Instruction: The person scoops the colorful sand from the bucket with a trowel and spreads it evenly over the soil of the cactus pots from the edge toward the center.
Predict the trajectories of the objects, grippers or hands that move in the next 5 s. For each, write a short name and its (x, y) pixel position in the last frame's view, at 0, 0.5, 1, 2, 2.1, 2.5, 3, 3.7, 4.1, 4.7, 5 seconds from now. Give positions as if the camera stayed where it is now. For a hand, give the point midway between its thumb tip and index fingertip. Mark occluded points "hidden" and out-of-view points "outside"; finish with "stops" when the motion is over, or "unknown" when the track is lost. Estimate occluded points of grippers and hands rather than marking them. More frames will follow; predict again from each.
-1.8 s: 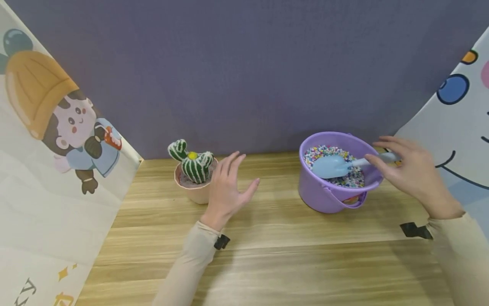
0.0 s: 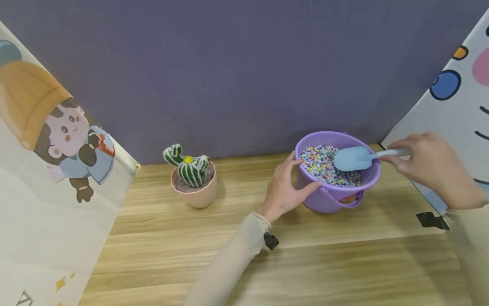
light blue plastic trowel: (370, 156) (343, 162) (352, 161) (354, 162) (353, 161) (353, 161) (353, 159) (346, 156) (341, 154) (334, 151) (329, 151)
right hand: (392, 156) (361, 161) (371, 161) (376, 162) (376, 162) (376, 162) (377, 160) (371, 156) (366, 152) (358, 152) (352, 151)

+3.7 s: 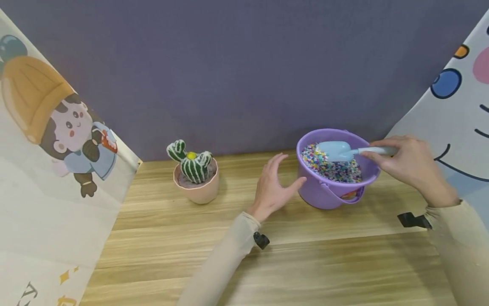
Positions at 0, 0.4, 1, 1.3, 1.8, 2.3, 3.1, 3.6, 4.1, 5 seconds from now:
light blue plastic trowel: (348, 152) (344, 150) (337, 148) (332, 148) (322, 149) (310, 152) (289, 151) (270, 158) (254, 162) (239, 160)
left hand: (299, 166) (278, 165) (257, 166) (248, 167) (236, 170) (196, 174) (185, 173) (184, 174) (184, 175) (188, 173)
right hand: (372, 153) (368, 150) (359, 149) (353, 148) (342, 150) (328, 151) (303, 149) (285, 155) (267, 159) (250, 157)

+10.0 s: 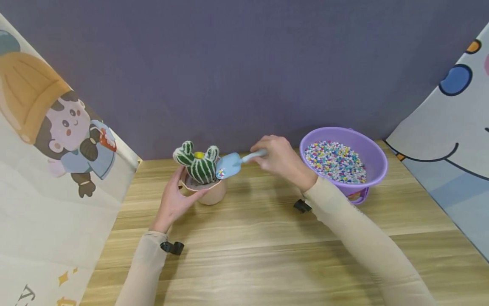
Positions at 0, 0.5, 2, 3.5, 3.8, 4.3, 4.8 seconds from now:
light blue plastic trowel: (239, 162) (237, 161) (243, 163) (308, 145) (324, 142) (339, 146) (356, 156)
left hand: (196, 175) (197, 176) (199, 176) (202, 174) (220, 175) (258, 175) (297, 172)
right hand: (252, 156) (249, 151) (259, 159) (335, 144) (351, 143) (367, 147) (386, 153)

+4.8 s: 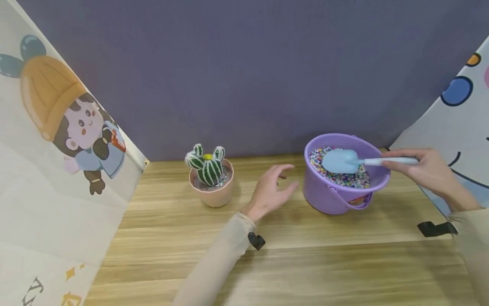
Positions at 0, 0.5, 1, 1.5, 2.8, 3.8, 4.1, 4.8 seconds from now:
light blue plastic trowel: (358, 162) (380, 163) (351, 165) (359, 161) (340, 151) (321, 159) (315, 160) (306, 162)
left hand: (299, 175) (318, 166) (319, 166) (318, 167) (307, 167) (284, 168) (278, 171) (262, 172)
right hand: (387, 159) (413, 158) (377, 161) (389, 158) (371, 152) (351, 157) (347, 158) (335, 160)

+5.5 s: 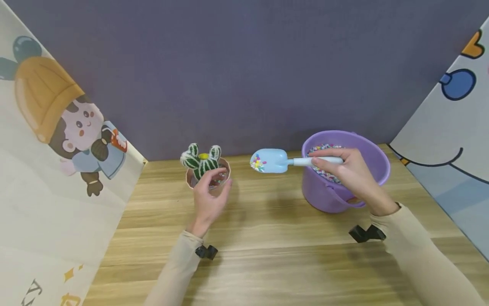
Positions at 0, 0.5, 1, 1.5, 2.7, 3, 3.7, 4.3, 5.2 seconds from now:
light blue plastic trowel: (287, 162) (277, 163) (263, 166) (252, 170) stops
cactus in a pink pot: (208, 178) (208, 178) (208, 178) (209, 177) (215, 174) (215, 174) stops
left hand: (230, 176) (206, 178) (193, 178) (195, 178) (208, 179) (210, 181) (211, 178) (212, 177) (215, 177)
right hand: (315, 158) (302, 159) (288, 163) (274, 166) (262, 163) (259, 164) (260, 163) (261, 165) (263, 165)

